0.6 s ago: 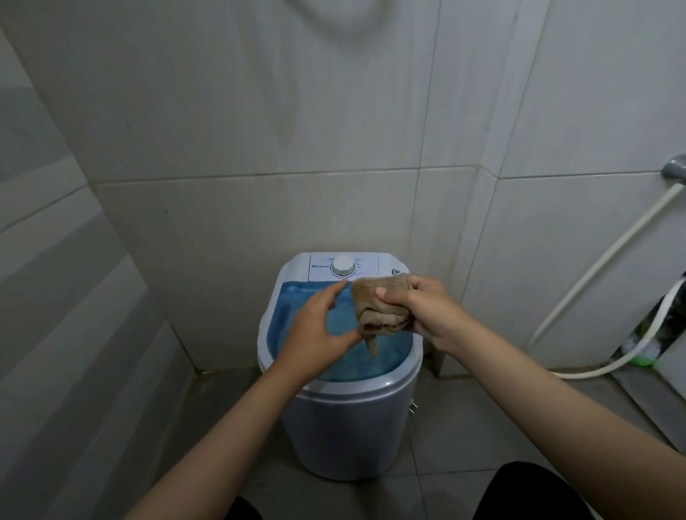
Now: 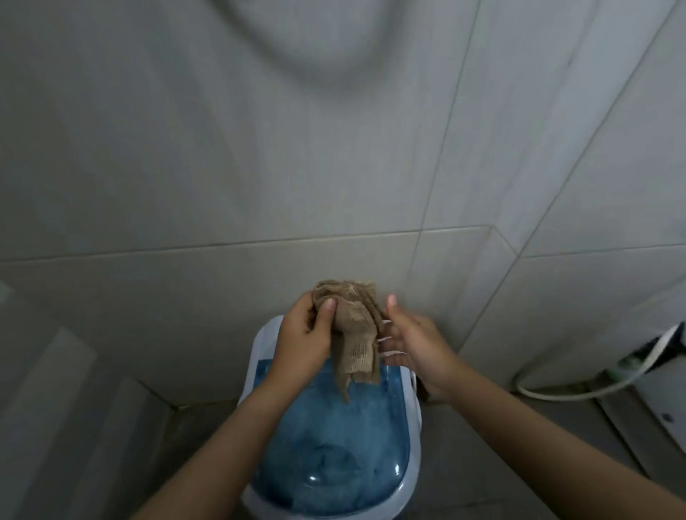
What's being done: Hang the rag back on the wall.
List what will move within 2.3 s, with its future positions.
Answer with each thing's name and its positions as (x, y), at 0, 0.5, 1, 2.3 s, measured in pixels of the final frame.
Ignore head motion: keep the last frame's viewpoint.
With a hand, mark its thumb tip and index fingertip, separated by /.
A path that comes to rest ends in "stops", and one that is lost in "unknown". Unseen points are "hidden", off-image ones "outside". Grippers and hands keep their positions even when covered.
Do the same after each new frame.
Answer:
brown rag: (353, 330) outside hidden outside
left hand: (330, 298)/(342, 296) outside unknown

